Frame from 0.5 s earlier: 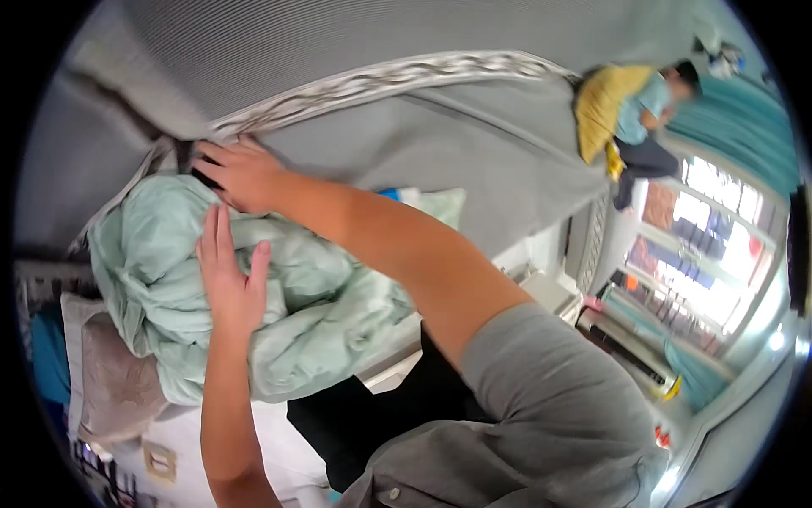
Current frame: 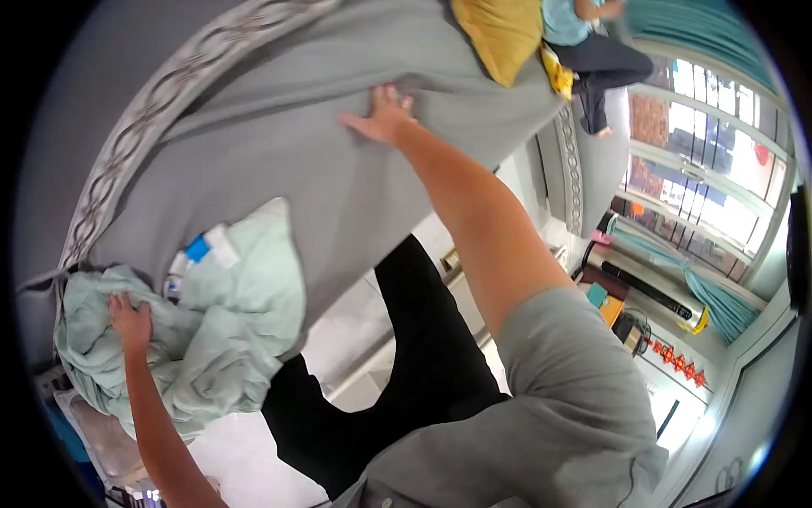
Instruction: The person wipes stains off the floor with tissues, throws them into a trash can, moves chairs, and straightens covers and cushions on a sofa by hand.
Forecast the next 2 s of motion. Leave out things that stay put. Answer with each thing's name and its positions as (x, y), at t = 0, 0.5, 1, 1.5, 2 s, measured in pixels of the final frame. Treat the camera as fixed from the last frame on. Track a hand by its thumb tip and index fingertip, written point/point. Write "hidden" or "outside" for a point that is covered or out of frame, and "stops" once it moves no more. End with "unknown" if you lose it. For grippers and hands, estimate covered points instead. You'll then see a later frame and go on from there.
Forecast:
gray sofa seat cover: (349, 159) (427, 104) (410, 140) (380, 183) (389, 200)
left hand: (143, 300)/(121, 284) (333, 237)/(295, 191) (338, 237)/(296, 191) (423, 267)/(390, 260) (500, 294)/(476, 304)
right hand: (342, 121)/(380, 86) (502, 95)/(505, 95) (478, 102)/(483, 78) (448, 97)/(453, 87) (452, 108)/(446, 67)

